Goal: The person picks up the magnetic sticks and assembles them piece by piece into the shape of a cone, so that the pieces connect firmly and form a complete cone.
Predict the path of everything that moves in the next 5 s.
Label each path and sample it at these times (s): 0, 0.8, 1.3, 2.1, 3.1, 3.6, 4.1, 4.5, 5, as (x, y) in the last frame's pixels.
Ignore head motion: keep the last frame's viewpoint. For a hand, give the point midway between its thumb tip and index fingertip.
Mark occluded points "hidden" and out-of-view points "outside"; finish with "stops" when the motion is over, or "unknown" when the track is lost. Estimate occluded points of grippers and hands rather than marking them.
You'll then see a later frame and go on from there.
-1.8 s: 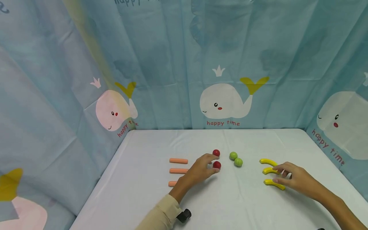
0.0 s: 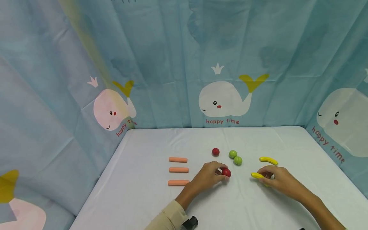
red magnetic ball: (227, 173) (232, 176) (232, 179) (234, 181) (236, 183) (237, 185) (239, 189) (240, 192) (242, 192)
curved yellow magnetic stick: (261, 177) (246, 180) (245, 186) (236, 195) (235, 199) (232, 200) hidden hidden hidden
curved yellow magnetic stick: (271, 168) (271, 168) (271, 168) (271, 168) (270, 169) (271, 176) (264, 176) (257, 177) (250, 180)
left hand: (225, 175) (231, 179) (231, 180) (231, 183) (236, 188) (235, 189) (236, 192) (237, 195) (238, 195)
right hand: (256, 180) (241, 183) (239, 187) (240, 192) (267, 171) (267, 176) (260, 173) (252, 173) (245, 177)

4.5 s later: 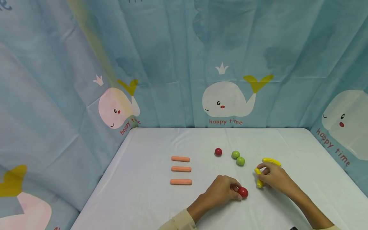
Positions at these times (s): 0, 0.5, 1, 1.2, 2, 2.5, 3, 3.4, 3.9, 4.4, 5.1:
red magnetic ball: (243, 192) (244, 192) (244, 192) (245, 192) (245, 193) (248, 191) (250, 190) stops
red magnetic ball: (219, 152) (219, 152) (219, 152) (219, 152) (219, 152) (219, 152) (219, 152) (218, 152) (220, 155) (219, 155) (224, 166)
curved yellow magnetic stick: hidden hidden hidden hidden (237, 199) (249, 202) (252, 203) stops
curved yellow magnetic stick: (259, 178) (252, 181) (250, 181) (249, 181) (245, 179) (241, 177) stops
left hand: (240, 196) (240, 195) (241, 196) (241, 196) (235, 204) (230, 186) (217, 155) (216, 152) (218, 155) (218, 156) (223, 168)
right hand: (255, 174) (248, 178) (246, 179) (245, 179) (239, 182) stops

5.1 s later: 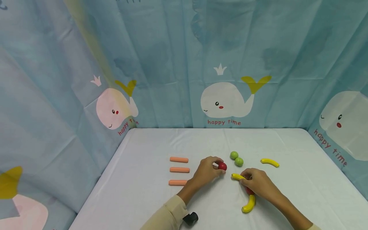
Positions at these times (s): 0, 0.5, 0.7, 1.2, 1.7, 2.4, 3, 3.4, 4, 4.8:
red magnetic ball: (250, 191) (249, 191) (249, 191) (249, 191) (247, 192) (247, 199) (237, 199) (235, 199) hidden hidden
red magnetic ball: (223, 167) (226, 174) (228, 174) (228, 176) (229, 175) (235, 176) (242, 178) (246, 181) (247, 188) (247, 189)
curved yellow magnetic stick: (251, 205) (249, 205) (249, 205) (248, 206) (243, 207) (237, 208) hidden hidden (215, 186) (215, 186)
curved yellow magnetic stick: (239, 178) (240, 177) (240, 177) (239, 178) (239, 178) (245, 188) (246, 193) (246, 195) (246, 199) (244, 200)
left hand: (222, 169) (226, 176) (227, 177) (226, 178) (232, 183) (238, 212) (236, 201) (238, 202) (242, 205) (242, 206)
right hand: (238, 181) (238, 181) (238, 181) (238, 182) (238, 181) (234, 178) (239, 179) (243, 183) (244, 189) (266, 160)

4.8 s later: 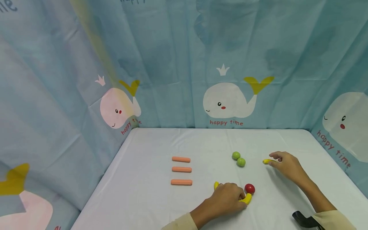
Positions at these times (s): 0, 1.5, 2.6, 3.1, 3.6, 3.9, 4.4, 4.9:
curved yellow magnetic stick: (217, 186) (217, 186) (217, 186) (219, 189) (221, 193) (221, 193) (222, 195) (225, 197)
curved yellow magnetic stick: (270, 162) (262, 172) (254, 176) (253, 176) (252, 176) (249, 175) (245, 175) (240, 175)
left hand: (244, 206) (246, 204) (246, 204) (235, 191) (217, 189) (217, 188) (218, 191) (221, 193)
right hand: (268, 161) (259, 172) (250, 177) (249, 178) (247, 177) (246, 178) (242, 178) (238, 177)

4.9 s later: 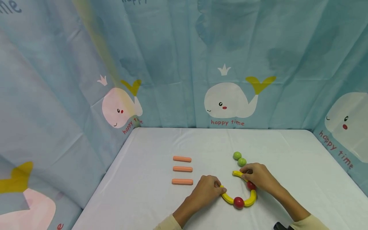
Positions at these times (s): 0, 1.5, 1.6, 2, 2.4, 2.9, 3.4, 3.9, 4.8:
red magnetic ball: (252, 185) (249, 178) (249, 178) (249, 178) (249, 178) (248, 175) hidden hidden hidden
green magnetic ball: (242, 162) (242, 162) (242, 162) (242, 162) (241, 164) (236, 161) (225, 164) (224, 171) (227, 174)
left hand: (221, 192) (237, 163) (240, 162) (242, 163) (241, 165) (237, 161) (225, 164) (224, 172) (226, 176)

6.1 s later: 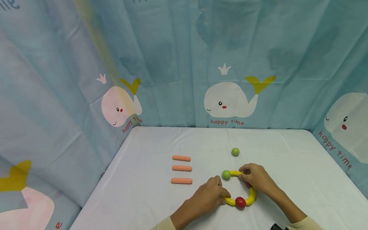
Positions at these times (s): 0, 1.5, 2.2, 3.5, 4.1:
red magnetic ball: (240, 203) (229, 196) (229, 196) (226, 189) (224, 187)
red magnetic ball: (248, 184) (248, 185) (248, 185) (250, 191) (250, 195)
curved yellow magnetic stick: (228, 200) (222, 186) (222, 185) (226, 176) (227, 175)
curved yellow magnetic stick: (252, 197) (243, 197) (244, 198) (238, 198) (236, 198)
curved yellow magnetic stick: (237, 174) (238, 173) (238, 174) (245, 177) (248, 181)
green magnetic ball: (226, 175) (226, 173) (227, 173) (235, 171) (239, 172)
straight pink magnetic stick: (182, 168) (182, 168) (182, 168) (184, 167) (195, 160)
left hand: (226, 204) (222, 191) (220, 189) (180, 170) (194, 161)
right hand: (237, 177) (237, 177) (237, 177) (241, 177) (243, 180)

